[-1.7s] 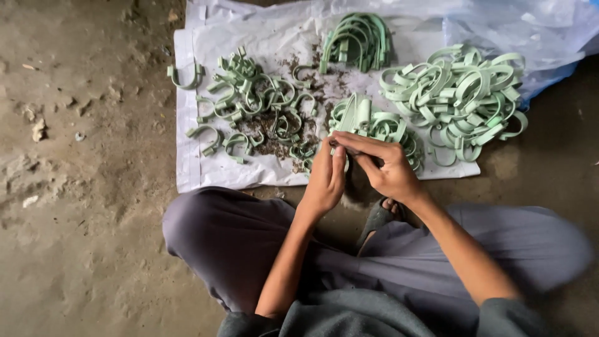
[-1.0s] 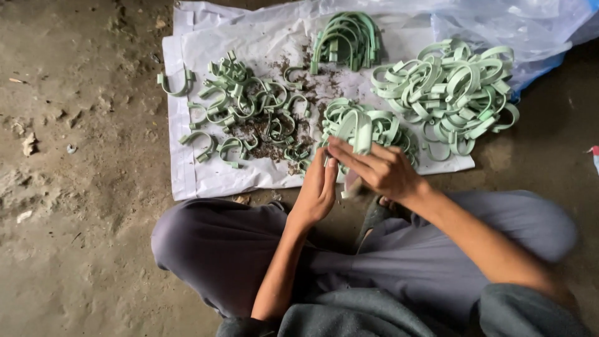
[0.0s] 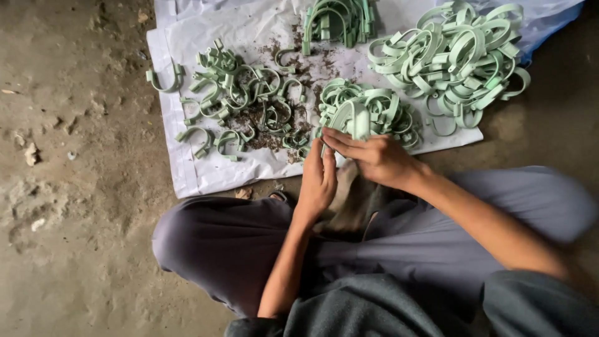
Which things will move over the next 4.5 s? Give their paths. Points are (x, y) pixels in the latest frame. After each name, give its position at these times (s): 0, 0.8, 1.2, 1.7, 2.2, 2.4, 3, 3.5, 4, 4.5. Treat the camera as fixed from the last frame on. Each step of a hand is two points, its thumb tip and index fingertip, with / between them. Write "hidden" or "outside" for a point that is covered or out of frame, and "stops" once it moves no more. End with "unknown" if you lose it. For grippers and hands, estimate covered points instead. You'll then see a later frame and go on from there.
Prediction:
pale green curved plastic clamp: (348, 112) (334, 125) (353, 112) (342, 130) (339, 134) (341, 138) (344, 140) (381, 141) (359, 132) (351, 134)
dirty brown and pink rag: (350, 195) (386, 118) (384, 113) (371, 130) (373, 136) (364, 192) (383, 161) (398, 192) (411, 166) (375, 172)
left hand: (325, 148)/(333, 150) (329, 150)/(335, 153) (349, 164)/(329, 145) (327, 174)/(336, 175) (316, 167)/(320, 173) (336, 172)/(342, 178) (303, 159)/(298, 145) (338, 157)/(356, 143) (355, 165)/(360, 163) (350, 162)/(356, 168)
right hand: (352, 151)/(323, 143) (357, 111)/(336, 101) (369, 114)/(347, 119) (356, 153)/(334, 153) (354, 164)/(331, 162) (346, 157)/(338, 160) (379, 116)/(362, 108) (385, 139)/(378, 140) (411, 126)/(404, 116) (374, 150)/(357, 130)

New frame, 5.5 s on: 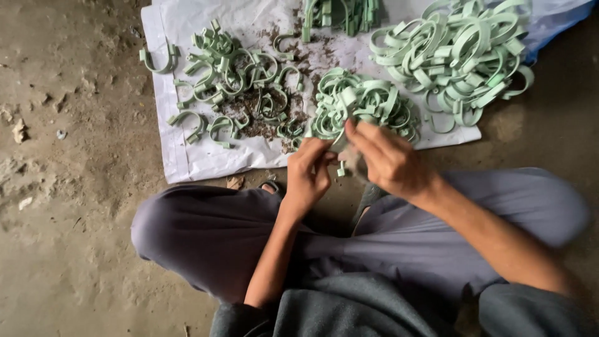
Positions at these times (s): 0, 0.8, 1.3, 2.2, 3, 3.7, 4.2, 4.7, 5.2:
pale green curved plastic clamp: (344, 126) (351, 152) (369, 74) (490, 144) (503, 47) (507, 12) hidden hidden hidden
dirty brown and pink rag: (356, 157) (404, 170) (403, 176) (366, 143) (372, 141) (364, 134) (370, 138) (437, 111) (420, 149)
left hand: (330, 147)/(336, 150) (323, 158)/(331, 176) (372, 180)/(338, 161) (348, 145)/(351, 171) (362, 135)/(354, 156) (355, 129)/(349, 148) (360, 140)/(357, 157) (405, 188)/(393, 134) (250, 99)/(241, 93)
right hand: (354, 143)/(342, 130) (374, 149)/(368, 139) (391, 124)/(394, 116) (489, 116)/(457, 105) outside (497, 27)/(511, 37) (476, 53)/(477, 72) (433, 115)/(416, 110) (463, 117)/(453, 87)

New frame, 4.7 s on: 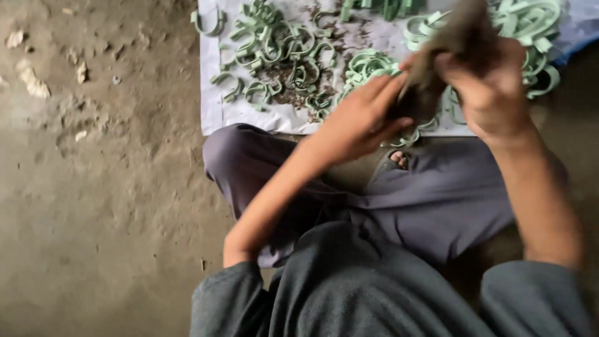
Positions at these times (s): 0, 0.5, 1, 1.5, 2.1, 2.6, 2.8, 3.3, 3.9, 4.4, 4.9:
dirty brown and pink rag: (442, 58) (427, 95) (417, 60) (417, 60) (395, 73) (371, 68) (363, 42) (335, 22) (349, 29) (358, 55) (375, 51)
pale green curved plastic clamp: hidden hidden hidden hidden hidden outside outside (299, 47) (309, 12) (328, 13) (343, 19)
left hand: (409, 124)/(406, 76) (286, 63)/(279, 56) (309, 67)/(307, 66) (296, 44)/(294, 48) (235, 24)/(241, 9) outside outside (289, 51)/(300, 53) (240, 45)/(242, 18) (357, 59)/(346, 39) (343, 45)/(349, 40)
right hand: (437, 59)/(426, 57) (462, 68)/(460, 47) (442, 50)/(437, 38) (439, 45)/(434, 35) (398, 43)/(402, 28) (351, 56)/(352, 28) (337, 50)/(336, 30) (313, 56)/(311, 40) (325, 33)/(328, 28) (350, 43)/(348, 42) (377, 49)/(395, 10)

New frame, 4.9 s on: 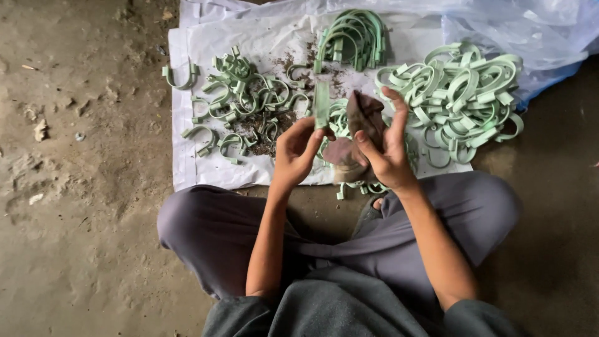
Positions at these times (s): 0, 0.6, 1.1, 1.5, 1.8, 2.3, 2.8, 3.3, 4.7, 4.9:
dirty brown and pink rag: (358, 136) (358, 174) (344, 170) (346, 172) (348, 174) (357, 168) (355, 180) (377, 168) (369, 178) (368, 195)
pale green curved plastic clamp: (322, 105) (324, 137) (333, 134) (332, 135) (337, 136) (337, 154) (342, 149) (361, 169) (354, 156) (357, 163)
left hand: (325, 130)/(330, 124) (327, 165)/(332, 152) (325, 163)/(334, 150) (325, 163)/(328, 147) (329, 167)/(334, 151) (334, 168)/(342, 165) (332, 167)/(337, 174) (344, 182)/(348, 190) (338, 169)/(346, 176) (337, 171)/(347, 180)
right hand: (361, 134)/(375, 96) (349, 163)/(349, 148) (337, 155)/(335, 152) (327, 157)/(326, 156) (333, 155)/(330, 154) (345, 146)/(344, 143) (340, 160)/(339, 161) (368, 142)/(366, 145) (381, 146)/(376, 143) (382, 147)/(379, 145)

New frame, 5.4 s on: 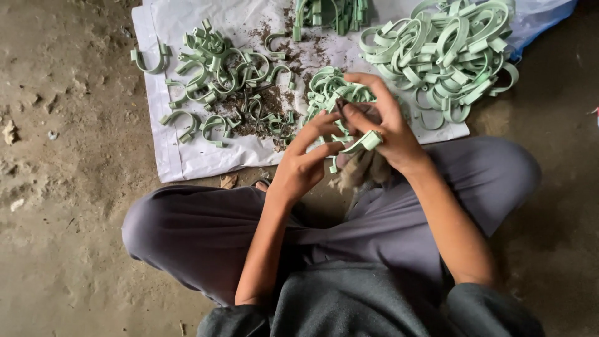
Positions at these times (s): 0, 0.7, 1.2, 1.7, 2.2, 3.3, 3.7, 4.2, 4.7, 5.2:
dirty brown and pink rag: (363, 154) (371, 120) (350, 148) (345, 136) (339, 172) (358, 120) (342, 136) (370, 114) (378, 123) (340, 154)
pale green curved plastic clamp: (360, 143) (338, 110) (328, 104) (331, 108) (327, 106) (333, 124) (331, 129) (327, 134) (322, 118) (319, 125)
left hand: (328, 138)/(344, 150) (342, 151)/(340, 157) (321, 135)/(329, 149) (327, 141)/(327, 155) (323, 138)/(327, 153) (327, 144)/(338, 159) (329, 141)/(335, 145) (318, 139)/(329, 142) (328, 141)/(325, 135) (323, 140)/(317, 138)
right hand: (346, 105)/(342, 83) (358, 95)/(362, 79) (341, 114)/(342, 107) (328, 117)/(327, 115) (326, 121)/(325, 121) (335, 101)/(335, 105) (326, 116)/(325, 115) (329, 121)/(323, 118) (380, 90)/(384, 81) (332, 126)/(332, 126)

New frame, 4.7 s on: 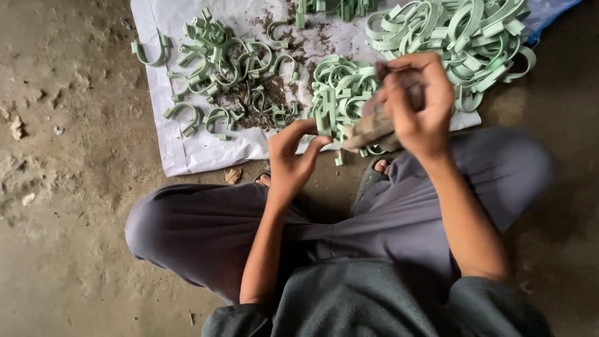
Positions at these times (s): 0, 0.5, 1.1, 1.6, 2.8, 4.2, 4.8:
dirty brown and pink rag: (384, 117) (344, 150) (361, 127) (354, 137) (379, 136) (362, 136) (374, 135)
pale green curved plastic clamp: (325, 112) (322, 120) (333, 118) (328, 111) (359, 128) (347, 130) (346, 135)
left hand: (332, 137)/(329, 130) (326, 135)/(320, 133) (338, 136)/(328, 134) (334, 126)/(331, 117) (345, 146)/(350, 152) (337, 150)/(338, 152) (330, 146)/(332, 148)
right hand: (386, 81)/(390, 72) (335, 121)/(336, 121) (348, 110)/(344, 107) (341, 105)/(353, 104) (363, 113)/(357, 112) (352, 117)/(347, 119) (367, 109)/(361, 112)

